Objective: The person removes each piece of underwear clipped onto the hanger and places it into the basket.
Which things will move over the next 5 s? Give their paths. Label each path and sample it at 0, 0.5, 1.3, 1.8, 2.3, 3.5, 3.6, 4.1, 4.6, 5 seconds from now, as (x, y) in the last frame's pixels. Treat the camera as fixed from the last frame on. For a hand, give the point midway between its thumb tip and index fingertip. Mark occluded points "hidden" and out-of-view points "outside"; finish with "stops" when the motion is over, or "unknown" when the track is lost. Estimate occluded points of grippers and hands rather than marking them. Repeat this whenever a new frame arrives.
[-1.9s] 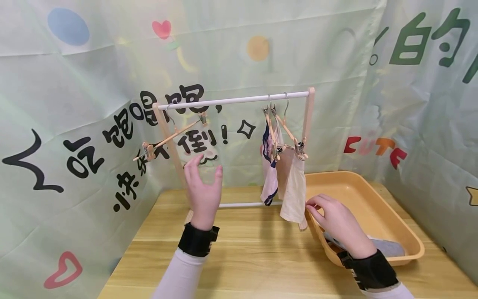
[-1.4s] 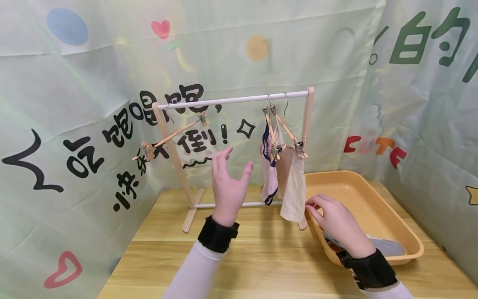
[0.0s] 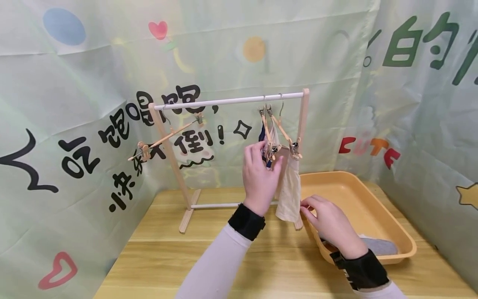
wooden clip hanger: (267, 130) (266, 130) (263, 130) (260, 129) (260, 129) (256, 129) (256, 129) (250, 125) (240, 124) (236, 129)
pink underwear with navy trim: (262, 136) (262, 135) (260, 140) (263, 164) (262, 166) (255, 166) (255, 166) (250, 162) (244, 161) (240, 164)
left hand: (278, 149) (280, 146) (268, 147) (257, 146) (252, 145) (242, 145) (240, 144) (231, 141) (220, 145) (213, 152)

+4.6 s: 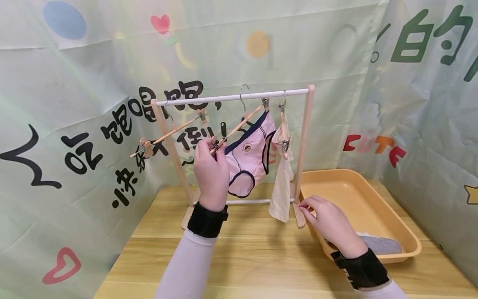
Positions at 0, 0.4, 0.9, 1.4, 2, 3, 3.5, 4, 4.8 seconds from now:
wooden clip hanger: (244, 121) (240, 126) (233, 137) (227, 145) (231, 152) (231, 157) (227, 155) (219, 156) (212, 161)
pink underwear with navy trim: (247, 159) (243, 162) (238, 168) (236, 177) (239, 184) (239, 189) (236, 187) (232, 190) (227, 196)
left hand: (223, 142) (217, 150) (207, 164) (200, 174) (200, 182) (198, 187) (190, 187) (180, 187) (168, 189)

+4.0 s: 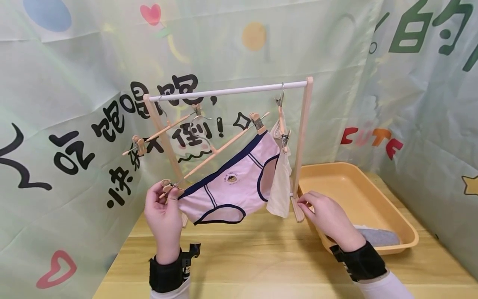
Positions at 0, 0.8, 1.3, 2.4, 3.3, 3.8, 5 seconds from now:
wooden clip hanger: (216, 153) (209, 159) (220, 169) (230, 174) (245, 184) (251, 188) (257, 195)
pink underwear with navy trim: (230, 188) (225, 194) (234, 209) (243, 215) (249, 223) (252, 227) (253, 231)
left hand: (177, 185) (164, 188) (169, 192) (179, 192) (195, 193) (204, 192) (212, 193)
right hand: (303, 206) (303, 206) (304, 205) (310, 202) (314, 194) (327, 177) (308, 192)

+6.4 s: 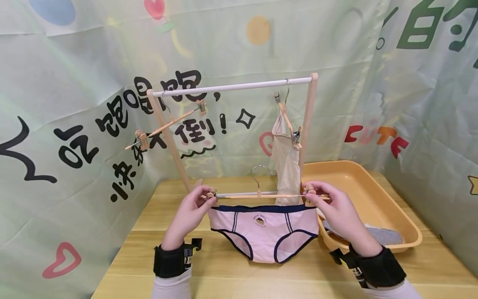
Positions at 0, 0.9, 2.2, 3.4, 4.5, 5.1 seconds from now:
wooden clip hanger: (260, 196) (261, 197) (252, 211) stops
pink underwear with navy trim: (262, 233) (270, 235) (275, 241) (277, 242) (273, 242) (273, 243)
left hand: (219, 197) (222, 193) (268, 210) (265, 214) stops
right hand: (311, 191) (310, 193) (297, 204) (294, 209) (295, 211) (295, 214)

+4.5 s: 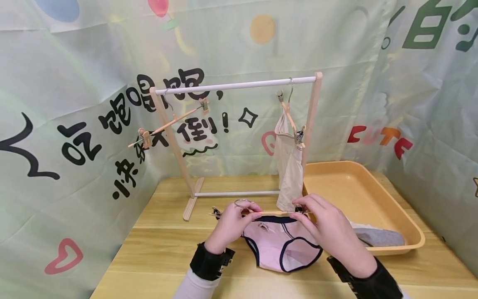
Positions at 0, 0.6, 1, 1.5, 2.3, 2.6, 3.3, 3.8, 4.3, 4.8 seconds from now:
wooden clip hanger: (255, 213) (255, 214) (256, 215) (255, 214) (255, 213) (255, 213) (259, 217) (262, 219) (265, 221) (266, 221)
pink underwear with navy trim: (275, 243) (275, 243) (273, 247) (267, 251) stops
left hand: (266, 215) (266, 215) (267, 216) (266, 215) (265, 214) (267, 215) (271, 218) (274, 219) (277, 221) (277, 222)
right hand: (297, 212) (298, 214) (299, 214) (299, 213) (297, 206) (294, 210) (270, 226) (273, 225) stops

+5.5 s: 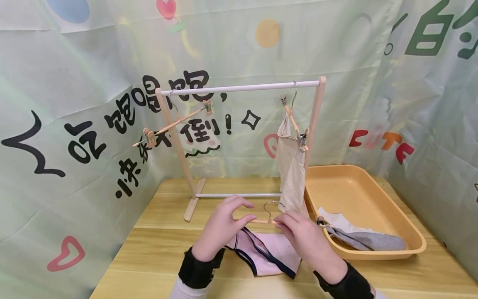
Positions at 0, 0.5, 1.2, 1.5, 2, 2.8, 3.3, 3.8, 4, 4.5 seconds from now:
wooden clip hanger: (270, 222) (277, 215) (284, 210) stops
pink underwear with navy trim: (266, 252) (259, 250) (257, 246) (257, 246) (257, 246) (257, 245) (258, 253) stops
left hand: (259, 214) (241, 202) (239, 200) (239, 199) (241, 198) (242, 197) (247, 200) stops
right hand: (280, 227) (286, 220) (292, 215) stops

